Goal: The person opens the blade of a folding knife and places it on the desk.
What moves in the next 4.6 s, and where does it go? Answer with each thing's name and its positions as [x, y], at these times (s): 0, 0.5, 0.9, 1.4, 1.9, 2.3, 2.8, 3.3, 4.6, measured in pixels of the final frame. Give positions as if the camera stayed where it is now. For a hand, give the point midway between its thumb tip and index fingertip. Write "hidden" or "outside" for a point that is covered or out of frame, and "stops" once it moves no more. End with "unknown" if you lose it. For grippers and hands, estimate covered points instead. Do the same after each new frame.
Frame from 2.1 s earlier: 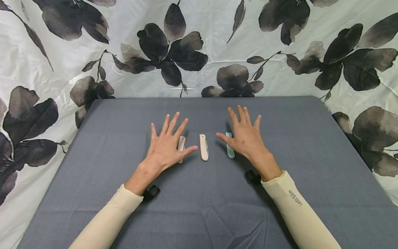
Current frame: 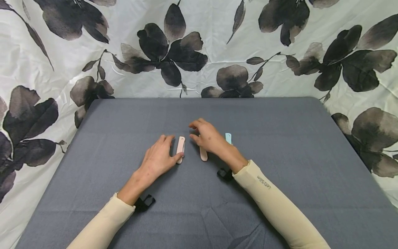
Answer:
pink folding knife: [180, 149] [180, 149] [180, 149] [180, 149] [180, 150] [179, 148] [178, 142] [179, 138] [179, 139]
left hand: [183, 145] [183, 147] [184, 150] [184, 154] [183, 155] [183, 153] [183, 148] [184, 144] [183, 139]
right hand: [193, 131] [190, 133] [187, 134] [185, 136] [185, 139] [184, 138] [183, 132] stops

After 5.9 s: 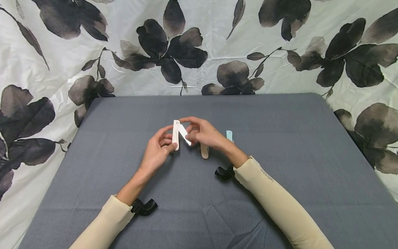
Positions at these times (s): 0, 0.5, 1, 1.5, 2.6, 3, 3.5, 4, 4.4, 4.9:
pink folding knife: [176, 135] [177, 134] [178, 137] [179, 138] [179, 139] [181, 140] [182, 141] [182, 140] [183, 137] [183, 137]
left hand: [180, 135] [182, 135] [182, 137] [183, 139] [183, 140] [184, 142] [185, 143] [185, 142] [187, 140] [188, 140]
right hand: [187, 129] [189, 129] [192, 130] [195, 130] [198, 127] [198, 125] [199, 122] [199, 118] stops

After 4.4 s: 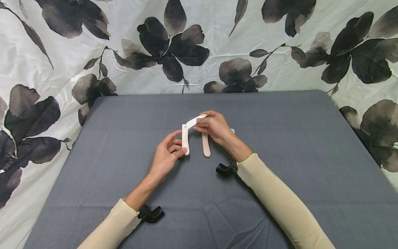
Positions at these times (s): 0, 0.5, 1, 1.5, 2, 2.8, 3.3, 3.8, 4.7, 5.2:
left hand: [189, 140] [190, 140] [190, 139] [191, 139] [192, 141] [193, 144] [194, 146] [195, 147] [193, 150] [190, 151]

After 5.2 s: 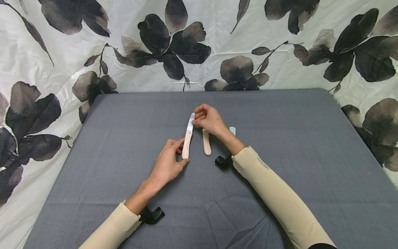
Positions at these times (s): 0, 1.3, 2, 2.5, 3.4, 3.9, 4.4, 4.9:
pink folding knife: [188, 138] [188, 146] [192, 141] [194, 143] stops
left hand: [191, 150] [191, 152] [192, 150] [195, 145] [209, 150] [213, 152] [213, 150] [212, 143]
right hand: [198, 117] [195, 124] [196, 121] [208, 115] [212, 130] [211, 133] [211, 131] [211, 125]

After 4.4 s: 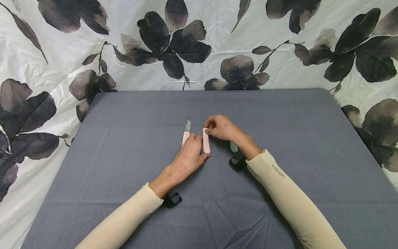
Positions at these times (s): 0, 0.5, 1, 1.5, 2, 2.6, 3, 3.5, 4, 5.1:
pink folding knife: [206, 140] [205, 136] [205, 132] [204, 130] [204, 127] [203, 130] [201, 129] [201, 129] [203, 130] [204, 131]
left hand: [212, 149] [210, 142] [209, 138] [210, 135] [208, 130] [208, 133] [207, 132] [206, 132] [207, 134] [208, 136]
right hand: [209, 130] [210, 124] [210, 122] [211, 121] [210, 119] [213, 121] [212, 120] [212, 122] [216, 121] [219, 115]

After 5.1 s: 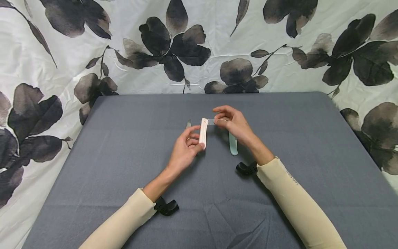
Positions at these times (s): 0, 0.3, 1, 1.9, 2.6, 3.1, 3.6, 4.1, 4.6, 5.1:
left hand: [208, 136] [207, 134] [207, 132] [212, 139] [212, 138] [214, 139] [214, 141] [215, 142] [214, 141] [212, 144]
right hand: [219, 116] [223, 115] [225, 116] [227, 114] [226, 110] [225, 109] [222, 109] [221, 109] stops

